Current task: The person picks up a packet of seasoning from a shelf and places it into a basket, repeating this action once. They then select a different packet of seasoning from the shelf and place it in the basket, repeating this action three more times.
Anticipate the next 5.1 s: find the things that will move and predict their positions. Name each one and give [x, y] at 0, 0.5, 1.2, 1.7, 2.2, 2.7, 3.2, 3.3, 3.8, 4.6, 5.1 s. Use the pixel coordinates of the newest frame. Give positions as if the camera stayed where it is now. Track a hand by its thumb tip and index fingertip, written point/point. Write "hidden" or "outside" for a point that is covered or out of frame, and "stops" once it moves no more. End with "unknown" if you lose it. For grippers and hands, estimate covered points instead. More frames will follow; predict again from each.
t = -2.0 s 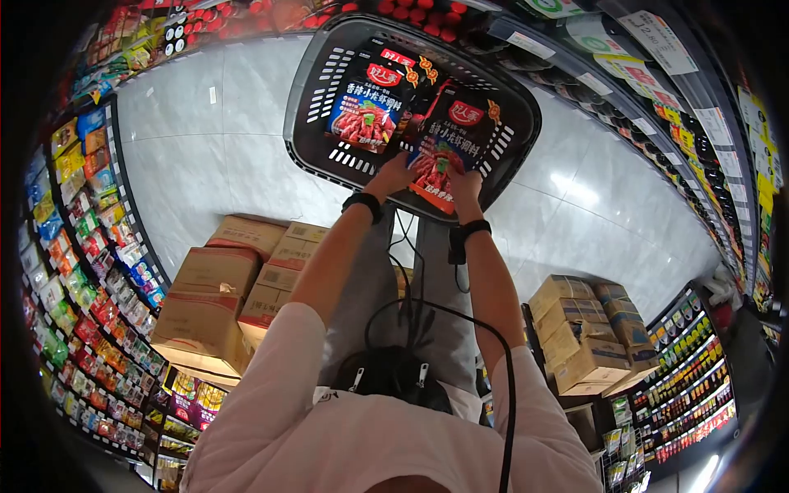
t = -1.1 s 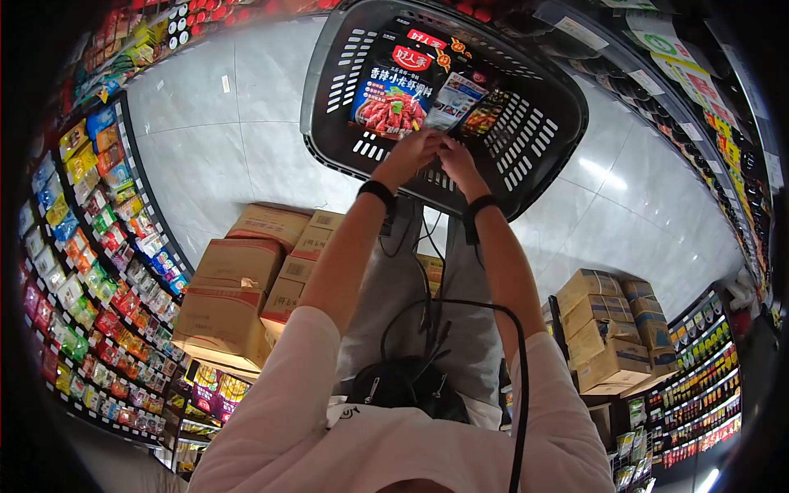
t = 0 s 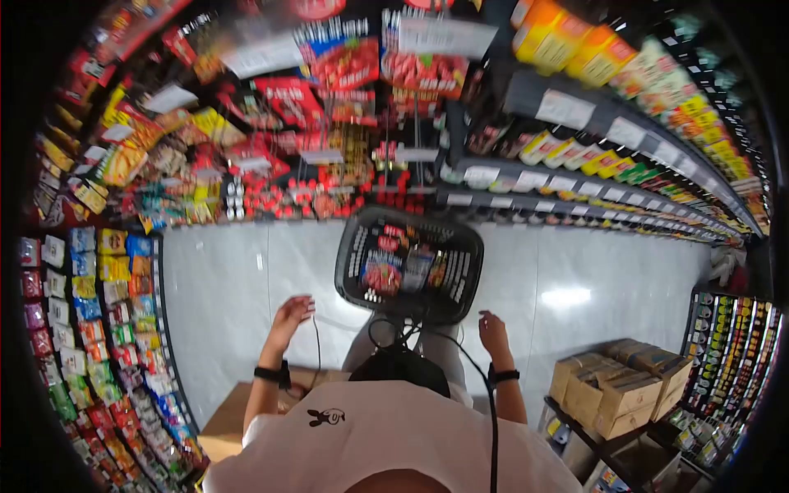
black and blue mala crayfish seasoning packet: [343, 52] [343, 52] [343, 52] [346, 36] [339, 52] [318, 57] [330, 90] [332, 99] [354, 177] [429, 307] [419, 279]
left hand: [303, 303]/[309, 297] [290, 244]/[298, 240] [280, 94]/[274, 87] [296, 76]/[288, 61] [287, 74]/[280, 81] [275, 87]/[282, 72] [295, 131]/[292, 119] [298, 142]/[295, 131] [343, 216]/[338, 203] [421, 316]/[419, 309] [409, 294]/[399, 281]
right hand: [483, 318]/[482, 313] [488, 284]/[486, 275] [394, 109]/[393, 101] [364, 62]/[379, 43] [331, 81]/[333, 72] [305, 90]/[307, 77] [323, 135]/[321, 115] [327, 147]/[325, 127] [377, 220]/[374, 203] [438, 311]/[435, 310] [435, 293]/[435, 289]

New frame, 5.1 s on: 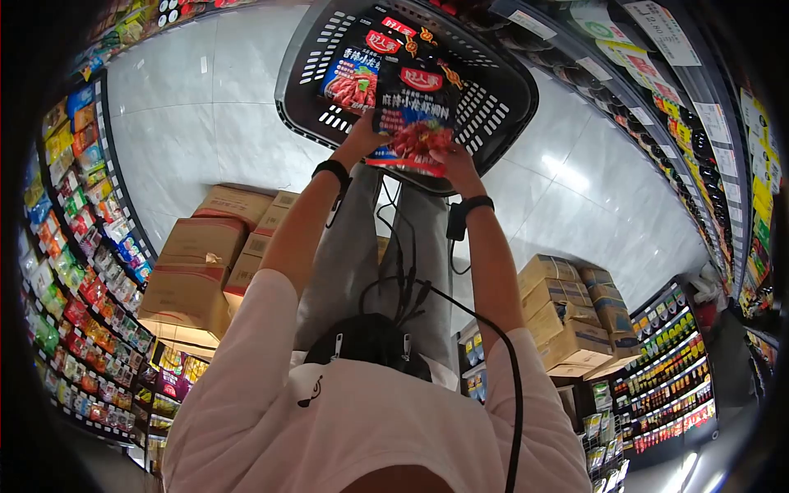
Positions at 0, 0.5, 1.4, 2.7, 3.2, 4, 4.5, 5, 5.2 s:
black and blue mala crayfish seasoning packet: [414, 113] [432, 92] stops
left hand: [389, 141]/[379, 113] [374, 135]/[368, 121] [151, 218]/[154, 203] unknown
right hand: [433, 152]/[434, 144] [436, 165]/[440, 157] [556, 261]/[563, 248] unknown

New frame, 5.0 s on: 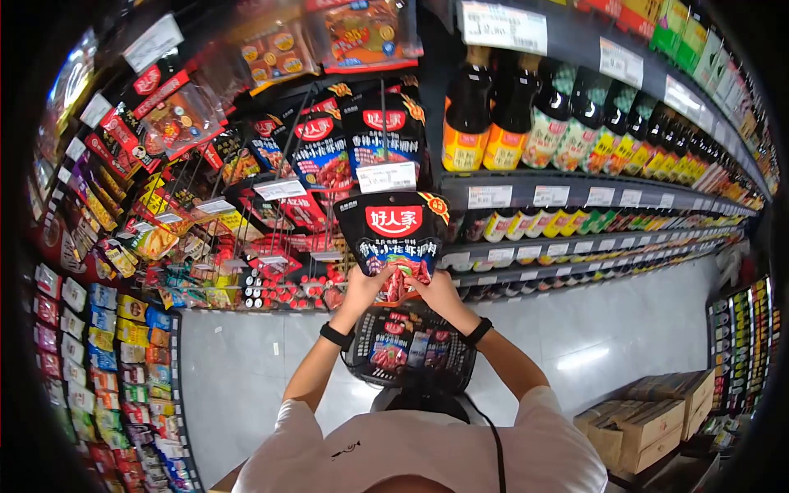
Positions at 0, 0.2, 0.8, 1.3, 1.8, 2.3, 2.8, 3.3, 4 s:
black and blue spicy crayfish seasoning packet: [396, 246] [402, 300] [425, 373] [429, 354] [427, 347] stops
left hand: [394, 267]/[391, 260] [406, 311]/[404, 308] [425, 377]/[425, 376] [423, 358]/[410, 354] [410, 366]/[403, 364] [396, 364]/[394, 361] [323, 407]/[323, 404] [328, 341]/[328, 337] [351, 207]/[349, 198]
right hand: [409, 282]/[417, 272] [415, 327]/[428, 324] [434, 381]/[432, 378] [437, 369]/[445, 360] [433, 381]/[435, 372] [469, 373]/[469, 368] [504, 394]/[504, 389] [486, 358]/[486, 352] [404, 219]/[412, 209]

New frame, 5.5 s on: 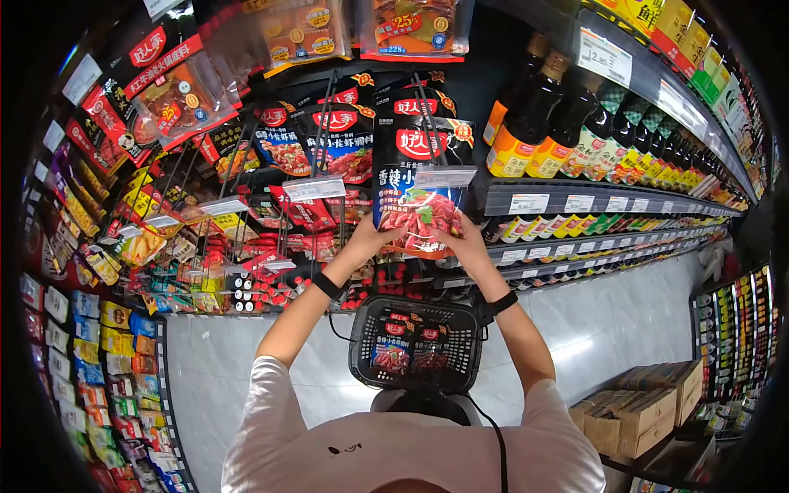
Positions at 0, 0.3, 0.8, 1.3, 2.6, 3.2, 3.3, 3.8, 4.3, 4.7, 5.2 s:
black and blue spicy crayfish seasoning packet: [420, 187] [423, 201] [423, 227] [418, 227] [429, 381] [440, 345] stops
left hand: [406, 230]/[403, 213] [412, 253]/[409, 236] [418, 284]/[417, 264] [423, 290]/[419, 274] [430, 391]/[424, 392] [428, 367]/[418, 361] [427, 370]/[417, 365] [418, 364]/[413, 363] [384, 384]/[383, 381] [358, 433]/[357, 429] [311, 404]/[311, 399]
right hand: [435, 231]/[440, 210] [444, 253]/[448, 228] [454, 282]/[453, 258] [455, 285]/[456, 261] [444, 383]/[439, 380] [452, 372]/[456, 367] [452, 374]/[455, 371] [453, 375]/[455, 372] [496, 388]/[498, 384] [529, 418]/[529, 420] [523, 375]/[523, 373]

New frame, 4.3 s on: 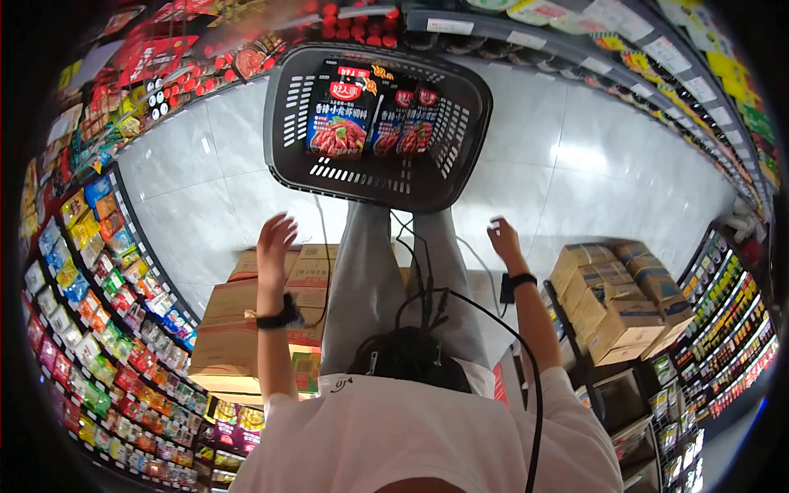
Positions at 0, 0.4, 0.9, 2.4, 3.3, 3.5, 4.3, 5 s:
left hand: [283, 228]/[286, 217] [249, 320]/[252, 305] [165, 315]/[167, 302] unknown
right hand: [488, 227]/[492, 220] [517, 292]/[516, 293] [535, 257]/[537, 249] unknown

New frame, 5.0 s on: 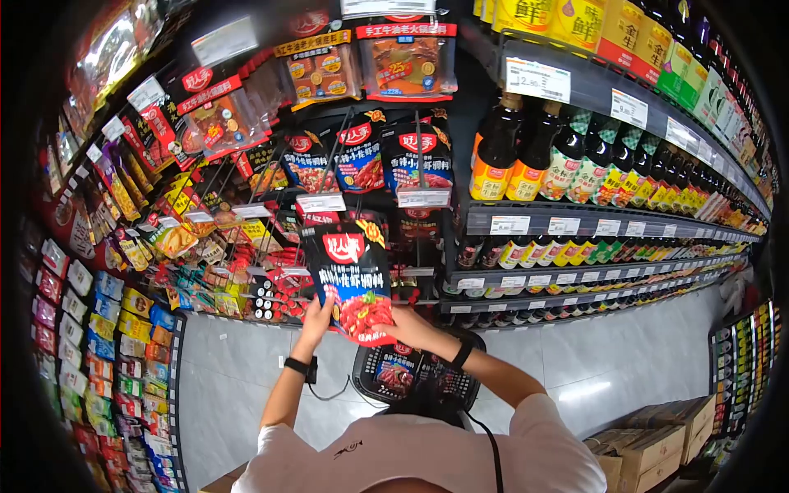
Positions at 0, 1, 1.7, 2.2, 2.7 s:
black and blue mala crayfish seasoning packet: [351, 280] [433, 396] [430, 357] stops
left hand: [331, 295]/[338, 299] [419, 409]/[415, 410] [410, 380]/[405, 377] [405, 384]/[404, 381] [383, 389]/[375, 381]
right hand: [376, 327]/[377, 311] [446, 409]/[444, 410] [442, 390]/[447, 386] [444, 391]/[443, 392] [468, 390]/[484, 382]

